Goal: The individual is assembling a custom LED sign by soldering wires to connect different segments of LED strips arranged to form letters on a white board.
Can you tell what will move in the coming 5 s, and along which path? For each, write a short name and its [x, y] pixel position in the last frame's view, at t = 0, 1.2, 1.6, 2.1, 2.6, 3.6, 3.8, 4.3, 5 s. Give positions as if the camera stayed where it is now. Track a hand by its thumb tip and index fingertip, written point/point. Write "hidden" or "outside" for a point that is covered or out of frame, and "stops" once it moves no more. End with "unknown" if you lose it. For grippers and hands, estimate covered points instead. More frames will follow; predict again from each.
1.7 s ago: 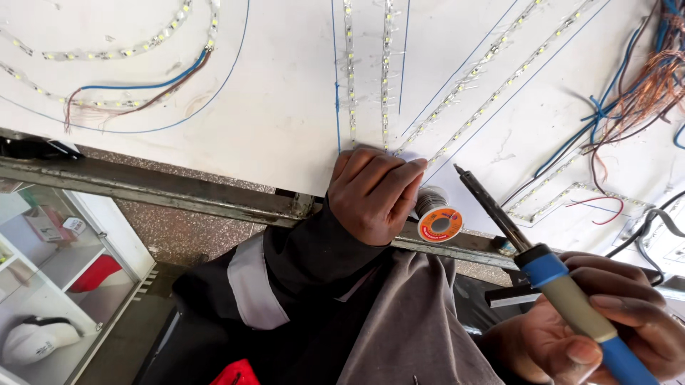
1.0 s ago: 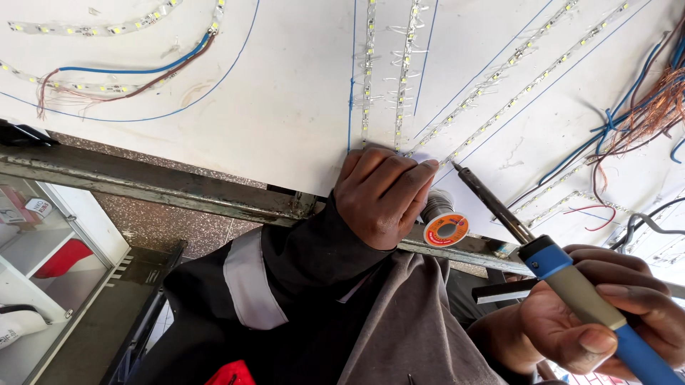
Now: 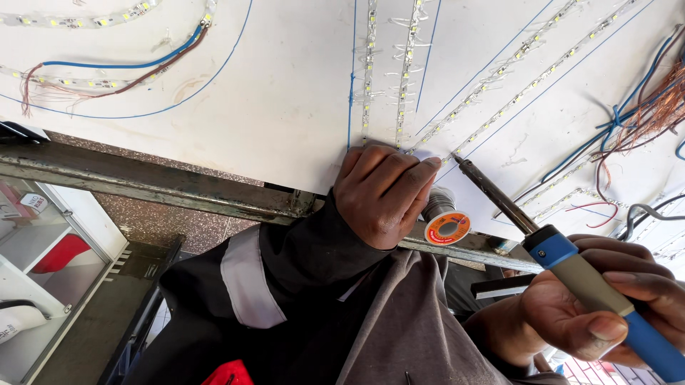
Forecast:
blue and grey soldering iron: [555, 253] [564, 256] [566, 254] [568, 250] [567, 249] [574, 255] [571, 251] [572, 255] [580, 257]
right hand: [617, 323]/[617, 289] [632, 330]/[628, 291] [637, 330]/[626, 285] [640, 327]/[629, 282] [640, 325]/[628, 281] [653, 331]/[630, 286] [645, 325]/[631, 280] [650, 334]/[629, 284] [665, 329]/[639, 284]

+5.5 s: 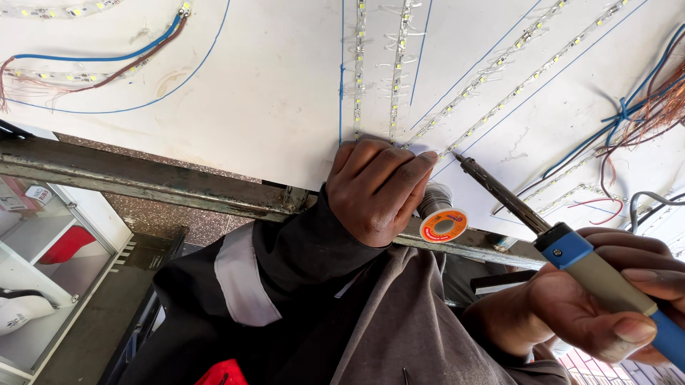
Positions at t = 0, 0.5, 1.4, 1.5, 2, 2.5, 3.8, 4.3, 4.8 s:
blue and grey soldering iron: [568, 251] [572, 252] [586, 281] [587, 282] [586, 279] [585, 284] [587, 285] [587, 257] [575, 244]
left hand: [426, 162]/[433, 157] [430, 162]/[432, 158] [437, 186]/[441, 186] [436, 186]/[441, 187] [436, 186]/[441, 187] [437, 188]/[440, 186] [438, 185]/[433, 185] [410, 190]/[408, 192] [399, 185]/[398, 188]
right hand: [643, 333]/[630, 285] [651, 333]/[634, 284] [678, 371]/[648, 304] [682, 374]/[628, 309] [678, 368]/[647, 303] [684, 371]/[650, 313] [683, 373]/[644, 312] outside/[643, 289] [669, 338]/[627, 286]

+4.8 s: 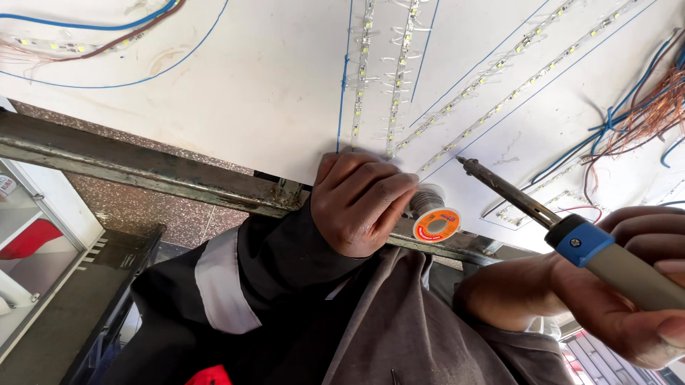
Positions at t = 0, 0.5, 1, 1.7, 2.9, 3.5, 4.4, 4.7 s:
blue and grey soldering iron: [584, 244] [579, 239] [582, 235] [579, 231] [581, 232] [581, 234] [583, 239] [583, 240]
right hand: [684, 337]/[634, 286] [682, 327]/[637, 271] [682, 322]/[639, 269] [681, 314]/[629, 268] [680, 318]/[627, 273] [679, 323]/[626, 276] [684, 333]/[632, 284] [683, 334]/[634, 281]

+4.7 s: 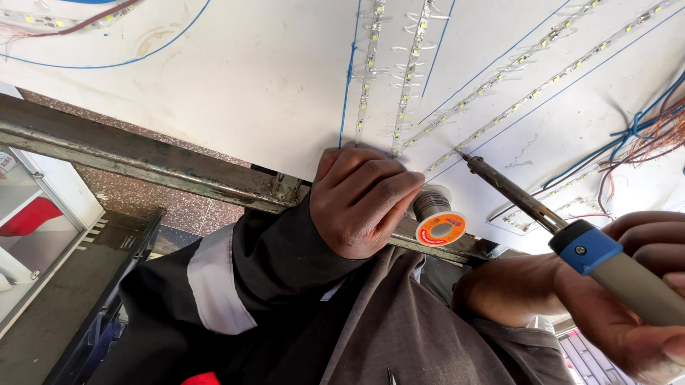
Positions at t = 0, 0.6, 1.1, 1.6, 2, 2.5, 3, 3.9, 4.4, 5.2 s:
blue and grey soldering iron: [590, 250] [589, 250] [592, 250] [592, 252] [592, 253] [594, 255] [594, 256] [592, 261] [597, 270] [593, 260]
right hand: outside/[640, 296] outside/[640, 299] outside/[641, 299] outside/[641, 300] outside/[645, 296] outside/[643, 301] outside/[646, 299] outside/[643, 303] [684, 371]/[633, 311] [680, 360]/[629, 303]

